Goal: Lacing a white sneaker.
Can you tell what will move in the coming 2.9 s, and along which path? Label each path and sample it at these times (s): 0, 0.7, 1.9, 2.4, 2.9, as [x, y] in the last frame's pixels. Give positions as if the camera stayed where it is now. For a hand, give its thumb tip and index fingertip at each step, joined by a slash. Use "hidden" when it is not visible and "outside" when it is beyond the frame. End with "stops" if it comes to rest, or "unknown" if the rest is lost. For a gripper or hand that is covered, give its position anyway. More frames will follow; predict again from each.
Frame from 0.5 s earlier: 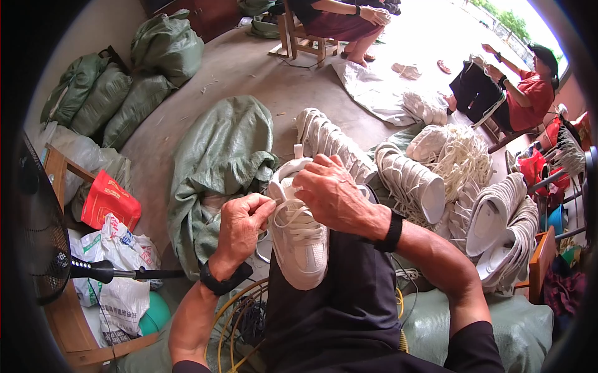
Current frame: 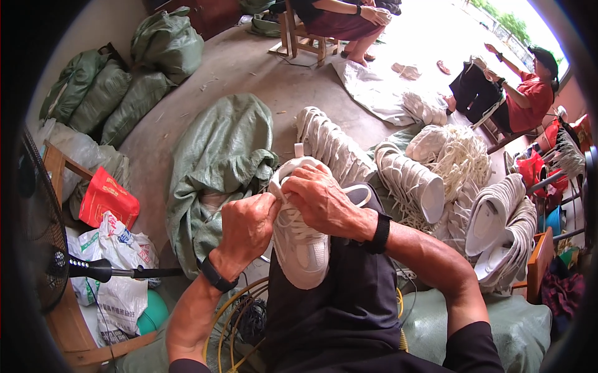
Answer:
white shoelace: [294, 219] [292, 219] [319, 207] [323, 204] [319, 197]
left hand: [278, 202]/[273, 205] [271, 205]/[270, 209] [310, 208]/[309, 189] [313, 210]/[310, 202] [315, 217]/[309, 213]
right hand: [290, 199]/[289, 195] [294, 196]/[291, 193] [313, 197]/[318, 191] [312, 185]/[314, 183] [336, 127]/[342, 132]

